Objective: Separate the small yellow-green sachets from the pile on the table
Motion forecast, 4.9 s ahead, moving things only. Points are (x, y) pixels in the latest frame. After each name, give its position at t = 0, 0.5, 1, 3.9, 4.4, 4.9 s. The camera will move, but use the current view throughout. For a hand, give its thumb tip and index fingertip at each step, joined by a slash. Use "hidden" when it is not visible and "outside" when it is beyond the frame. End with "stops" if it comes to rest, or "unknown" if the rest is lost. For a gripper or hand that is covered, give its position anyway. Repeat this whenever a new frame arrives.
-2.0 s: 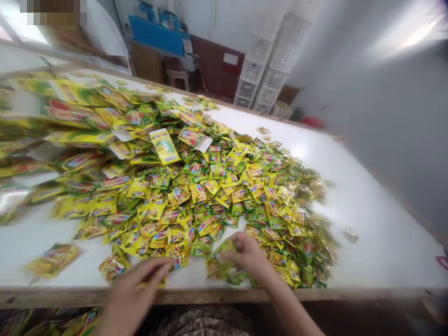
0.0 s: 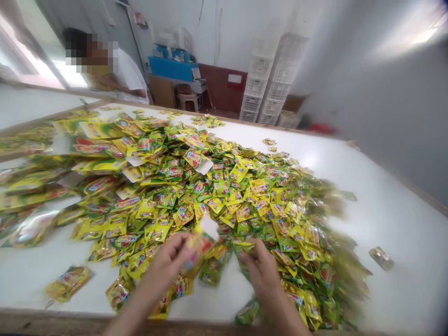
small yellow-green carton: (197, 246) (216, 283) (206, 289) hidden hidden hidden
small yellow-green carton: (197, 161) (197, 161) (197, 161) (197, 161) (196, 167) (218, 268)
bunch of yellow-green sachets: (244, 249) (227, 262) (210, 280) hidden hidden hidden
bunch of yellow-green sachets: hidden hidden hidden (206, 267) (218, 258) (233, 246)
left hand: (193, 243)/(198, 238) (212, 278)/(215, 271) (217, 292)/(218, 270) (194, 293)/(204, 283) (189, 170)/(198, 160) (224, 276)/(221, 261)
right hand: (243, 252)/(244, 248) (231, 270)/(230, 267) (214, 280)/(214, 285) (218, 279)/(209, 273) unknown

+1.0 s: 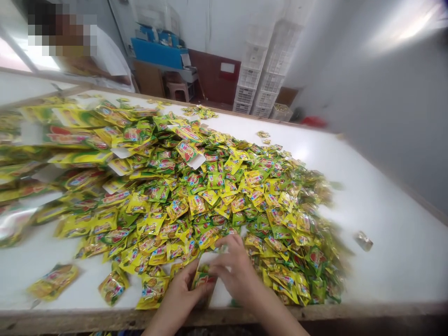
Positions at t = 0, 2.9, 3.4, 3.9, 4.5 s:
small yellow-green carton: (189, 153) (189, 153) (190, 160) (215, 258) (205, 292)
bunch of yellow-green sachets: hidden (203, 258) (215, 248) (230, 236) (207, 261)
left hand: (215, 281)/(214, 260) (191, 283)/(201, 272) (182, 162)/(192, 151) (220, 265)/(217, 252) (221, 281)/(218, 268)
right hand: (211, 269)/(211, 274) (215, 268)/(206, 264) unknown

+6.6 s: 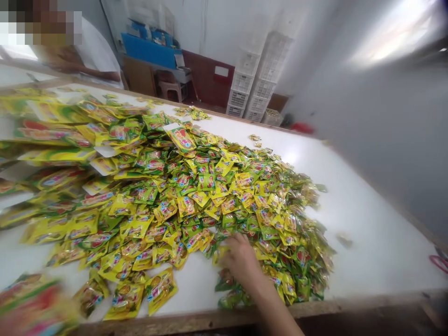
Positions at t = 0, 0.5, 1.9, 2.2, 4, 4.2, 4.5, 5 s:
small yellow-green carton: (181, 137) (181, 137) (181, 137) (181, 137) hidden (198, 275) (202, 289) (203, 292)
bunch of yellow-green sachets: (223, 254) (226, 274) (210, 265) (207, 272) hidden (227, 254) (210, 264) (206, 269)
right hand: (224, 255)/(223, 244) (227, 270)/(227, 270) (216, 277)/(218, 268) (212, 276)/(218, 271) unknown

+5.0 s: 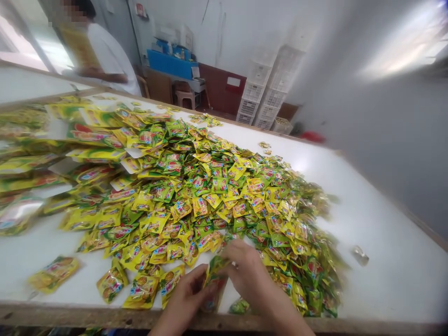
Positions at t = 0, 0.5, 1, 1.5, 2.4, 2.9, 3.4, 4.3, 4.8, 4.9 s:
bunch of yellow-green sachets: (218, 268) (209, 280) hidden hidden hidden hidden hidden hidden hidden hidden
small green sachet: (240, 306) (240, 306) (240, 306) (240, 306) (240, 306) (218, 267) (197, 287) (221, 284) (220, 290) (219, 290)
left hand: (220, 285)/(222, 277) (219, 283)/(222, 273) (216, 282)/(220, 277) (210, 266)/(209, 260) (211, 285)/(219, 276) unknown
right hand: (223, 267)/(221, 263) (215, 280)/(212, 278) (223, 282)/(217, 282) (222, 264)/(216, 259) (243, 266)/(237, 263) (224, 272)/(225, 271) (208, 284)/(204, 285) (222, 284)/(221, 276) (220, 289)/(220, 279) (219, 287)/(219, 279)

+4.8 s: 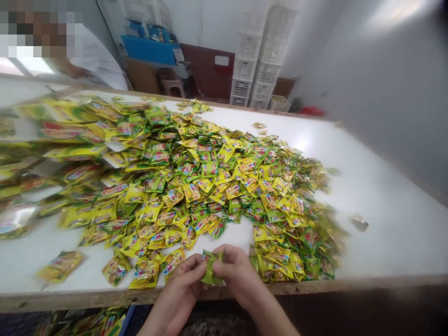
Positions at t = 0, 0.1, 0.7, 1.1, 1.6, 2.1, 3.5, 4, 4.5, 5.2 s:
small yellow-green carton: hidden hidden hidden hidden hidden hidden hidden hidden (154, 224) (208, 267)
small green sachet: (211, 267) (211, 267) (230, 252) (234, 271) (234, 271) (234, 271) hidden hidden hidden hidden
bunch of yellow-green sachets: hidden hidden hidden (240, 241) (233, 239) (222, 241) (214, 251) (218, 247) (223, 242) (237, 255)
small yellow sachet: hidden hidden hidden (206, 225) (214, 244) (199, 241) hidden hidden hidden hidden
left hand: (208, 263)/(207, 268) (211, 263)/(210, 264) (208, 253)/(220, 239) (211, 256)/(217, 255) (211, 258)/(225, 248) (205, 242)/(200, 242) (207, 253)/(210, 237) (119, 163)/(121, 164) (141, 215)/(141, 208) (214, 253)/(225, 249)
right hand: (212, 266)/(214, 258) (212, 265)/(213, 258) (227, 250)/(231, 246) (238, 237)/(242, 233) (232, 239)/(236, 238) (220, 236)/(222, 227) (216, 251)/(213, 250) unknown

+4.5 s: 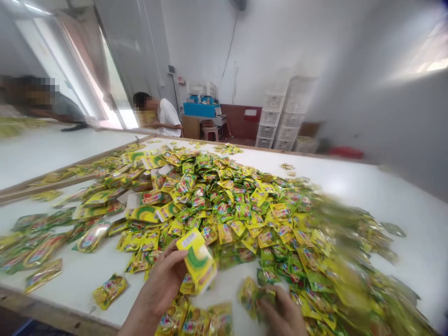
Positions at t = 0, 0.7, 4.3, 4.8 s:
small yellow-green carton: (197, 259) (247, 328) hidden hidden
bunch of yellow-green sachets: (258, 299) (280, 322) hidden hidden
heap of yellow-green cartons and sachets: (158, 187) (158, 187) (146, 191) (170, 183)
left hand: (189, 247)/(188, 240) (255, 310)/(263, 309) unknown
right hand: (262, 293)/(262, 287) (283, 317)/(279, 308) (235, 155)/(237, 159) (211, 149)/(215, 156)

